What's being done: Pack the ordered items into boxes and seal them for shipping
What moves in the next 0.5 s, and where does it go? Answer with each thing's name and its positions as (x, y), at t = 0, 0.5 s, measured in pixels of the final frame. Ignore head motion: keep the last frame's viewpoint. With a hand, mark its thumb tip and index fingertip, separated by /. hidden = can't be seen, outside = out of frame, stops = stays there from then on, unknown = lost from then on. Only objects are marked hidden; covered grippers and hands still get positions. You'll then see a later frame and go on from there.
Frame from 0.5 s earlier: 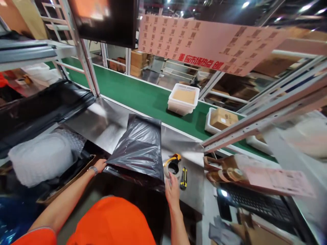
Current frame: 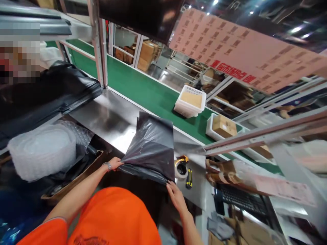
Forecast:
right hand: (167, 186)/(165, 183) (121, 163)/(121, 163)

